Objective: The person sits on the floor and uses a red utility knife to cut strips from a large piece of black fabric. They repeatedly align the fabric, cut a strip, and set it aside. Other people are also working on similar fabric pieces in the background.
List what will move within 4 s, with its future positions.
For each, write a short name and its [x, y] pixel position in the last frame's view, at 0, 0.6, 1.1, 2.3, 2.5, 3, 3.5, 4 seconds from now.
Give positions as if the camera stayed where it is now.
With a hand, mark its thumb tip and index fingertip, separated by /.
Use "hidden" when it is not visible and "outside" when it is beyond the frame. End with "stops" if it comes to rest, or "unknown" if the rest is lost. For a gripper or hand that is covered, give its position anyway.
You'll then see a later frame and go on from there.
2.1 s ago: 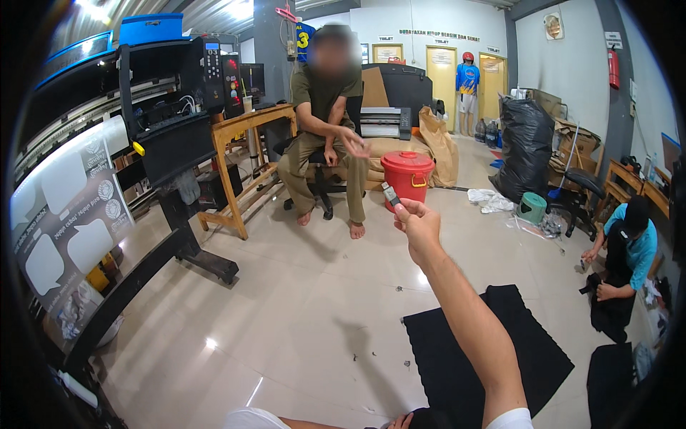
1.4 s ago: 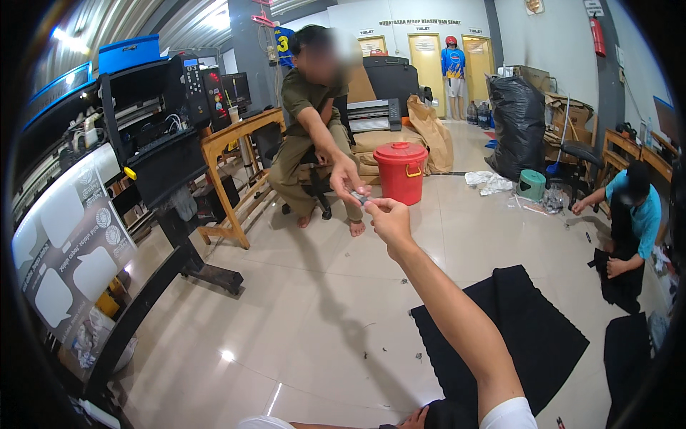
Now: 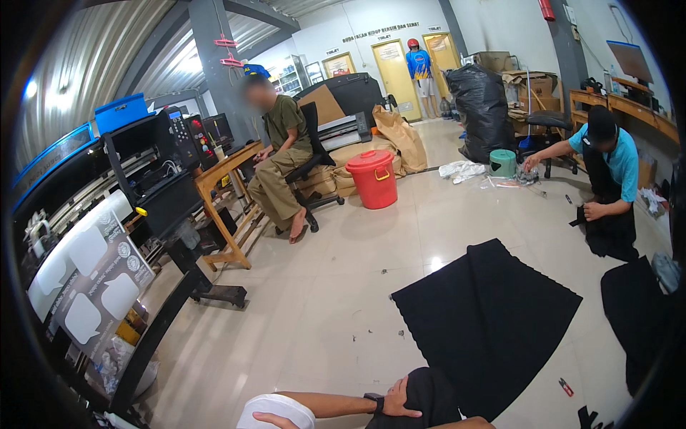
left hand: [420, 412]/[406, 376] [417, 413]/[401, 374] [418, 414]/[402, 376] [415, 416]/[404, 376] [408, 417]/[408, 376] [511, 371]/[512, 349] [529, 380]/[536, 355] [530, 379]/[536, 354]

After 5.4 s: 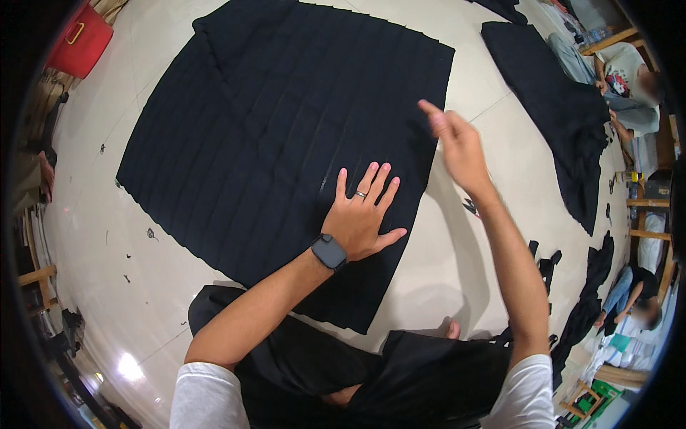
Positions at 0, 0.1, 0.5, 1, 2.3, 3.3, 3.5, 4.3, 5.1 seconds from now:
left hand: [401, 229]/[395, 182] [402, 230]/[395, 183] [398, 229]/[390, 177] [406, 233]/[397, 177] [413, 236]/[402, 176] [416, 238]/[401, 175] [416, 240]/[407, 178] [406, 238]/[399, 183] [384, 275]/[394, 215]
right hand: [447, 117]/[439, 123] [421, 148]/[427, 148] [402, 170]/[398, 171] [430, 155]/[438, 156] [444, 156]/[454, 148] [438, 183]/[438, 175] [429, 191]/[438, 187] [457, 123]/[471, 123] [417, 192]/[424, 189]

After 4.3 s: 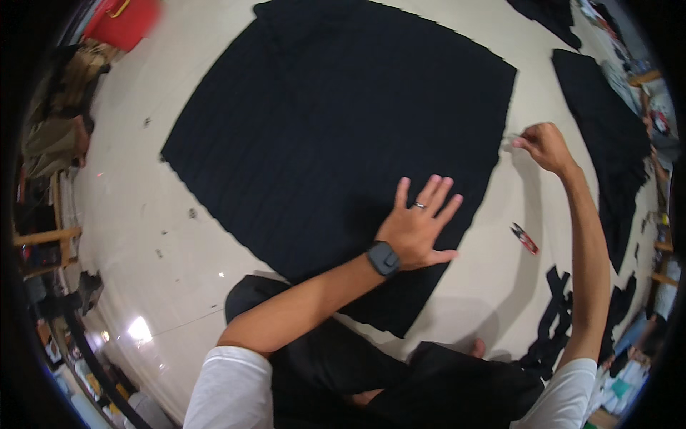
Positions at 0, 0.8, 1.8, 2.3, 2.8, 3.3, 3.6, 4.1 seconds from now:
left hand: [455, 253]/[457, 198] [428, 287]/[447, 229] unknown
right hand: [515, 144]/[528, 146] [472, 209]/[478, 207] [534, 157]/[543, 162] [474, 184]/[481, 184] [474, 196]/[496, 197] [506, 151]/[522, 154] [529, 151]/[545, 162] [487, 198]/[485, 193]

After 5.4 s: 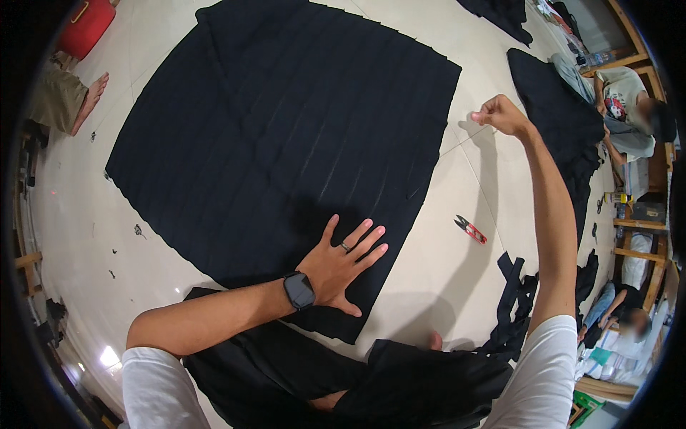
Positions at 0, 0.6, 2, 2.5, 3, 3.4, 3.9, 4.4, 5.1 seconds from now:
bunch of loose black threads: hidden hidden hidden [474, 211] [394, 274] [393, 280] [386, 305] [106, 254] [102, 277]
left hand: [359, 314]/[384, 249] [361, 311]/[386, 247] [348, 319]/[384, 254] [345, 321]/[373, 258] [334, 319]/[361, 258] [365, 304]/[365, 259] [370, 272]/[375, 261] [111, 233]/[112, 224] [92, 278]/[92, 261]
right hand: [469, 117]/[483, 126] [430, 222]/[442, 203] [481, 117]/[498, 126] [465, 218]/[460, 214] [364, 315]/[387, 272] [432, 286]/[387, 270] [375, 346]/[374, 304] [429, 329]/[409, 318] [421, 294]/[414, 290]

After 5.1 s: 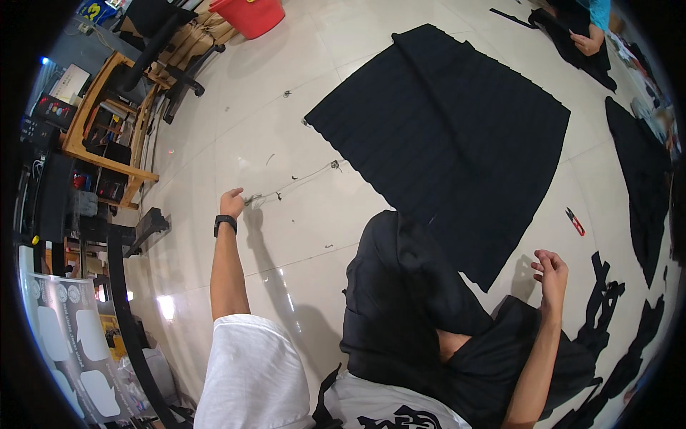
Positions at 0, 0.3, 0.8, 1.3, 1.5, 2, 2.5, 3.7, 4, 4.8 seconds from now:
large black pleated fabric: [447, 142] [447, 142] [447, 142] [447, 142] [447, 142] [445, 140] [450, 140] [460, 155] stops
bunch of loose black threads: [255, 199] [236, 196] [256, 185] [332, 158] [303, 165] [294, 180] stops
left hand: [237, 201]/[241, 190] [219, 186]/[228, 192] [239, 192]/[239, 177] [321, 167]/[324, 160] [302, 172]/[302, 170] [256, 166]/[254, 152] [300, 176]/[296, 165] [503, 247]/[522, 199] [503, 247]/[522, 199] [500, 258]/[525, 214]
right hand: [542, 254]/[536, 255] [514, 258]/[520, 259] [505, 259]/[508, 264] [496, 258]/[499, 263] [495, 257]/[499, 263] [505, 256]/[508, 261] [514, 243]/[518, 244] [521, 249]/[531, 244] [522, 250]/[533, 245] [518, 260]/[522, 263]

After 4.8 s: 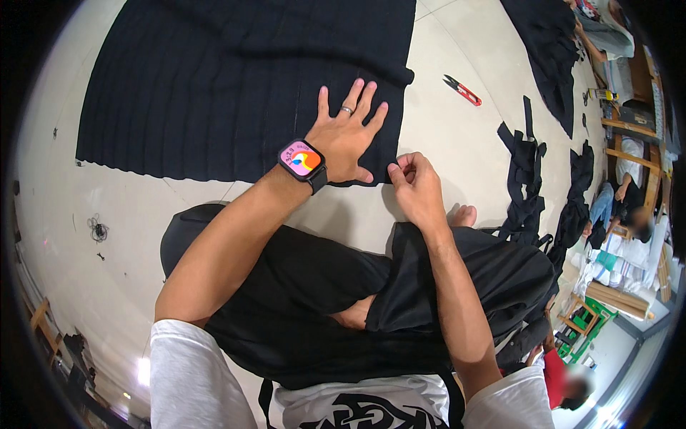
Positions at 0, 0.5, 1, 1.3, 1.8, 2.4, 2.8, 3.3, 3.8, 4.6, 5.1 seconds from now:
red thread snips: [463, 90] [463, 90] [463, 90] [458, 99] [401, 213] [391, 209] [391, 208] [391, 210] [434, 163] [435, 175] [435, 175]
left hand: [366, 175]/[380, 103] [365, 178]/[380, 106] [366, 181]/[380, 106] [383, 164]/[396, 133] [390, 158]/[392, 150] [397, 158]/[394, 151] unknown
right hand: [394, 166]/[401, 166] [397, 169]/[406, 164] [460, 104]/[473, 96] [456, 108]/[465, 111] [401, 204]/[387, 209] [388, 198]/[380, 201] [388, 198]/[381, 201] [387, 201]/[382, 204] [405, 174]/[429, 158] [389, 186]/[387, 178] [368, 181]/[369, 176]

